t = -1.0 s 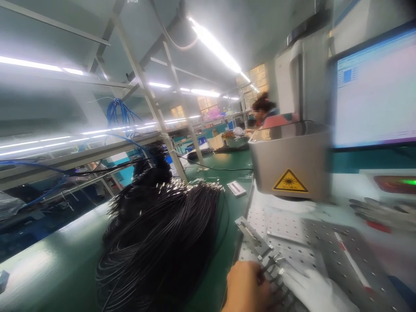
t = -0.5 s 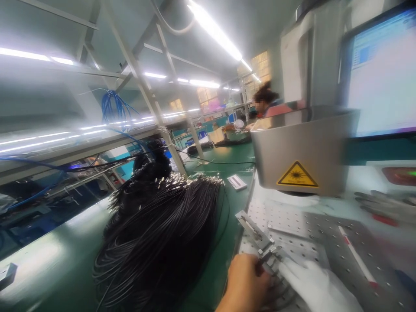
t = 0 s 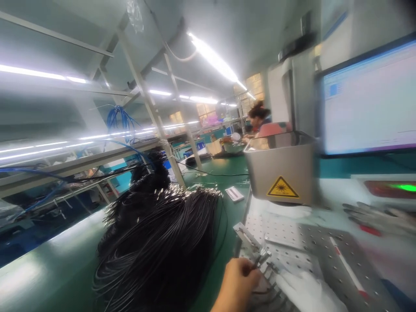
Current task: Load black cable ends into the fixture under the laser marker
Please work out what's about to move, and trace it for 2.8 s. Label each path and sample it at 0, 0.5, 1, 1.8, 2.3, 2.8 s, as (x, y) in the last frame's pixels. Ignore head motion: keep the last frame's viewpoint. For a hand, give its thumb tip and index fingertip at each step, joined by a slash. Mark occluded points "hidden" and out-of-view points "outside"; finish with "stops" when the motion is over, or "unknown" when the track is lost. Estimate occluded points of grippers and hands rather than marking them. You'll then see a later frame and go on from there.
small bunch of black cables: (265, 294) (268, 296) (271, 298) (273, 302) (265, 289) (270, 294)
left hand: (257, 276)/(255, 281) (259, 280)/(256, 283) (256, 276)/(257, 285) (263, 285)/(256, 287) (250, 277)/(257, 268) (255, 277)/(261, 279)

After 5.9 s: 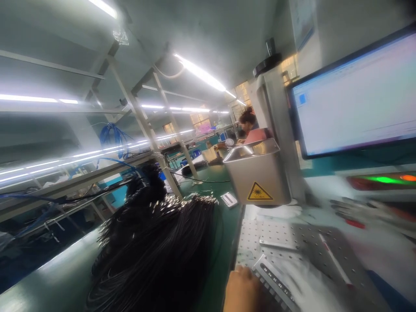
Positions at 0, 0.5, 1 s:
left hand: (253, 292)/(257, 291) (261, 296)/(260, 287) (256, 292)/(259, 290)
right hand: (285, 269)/(278, 265) (269, 263)/(273, 270) (271, 263)/(271, 269)

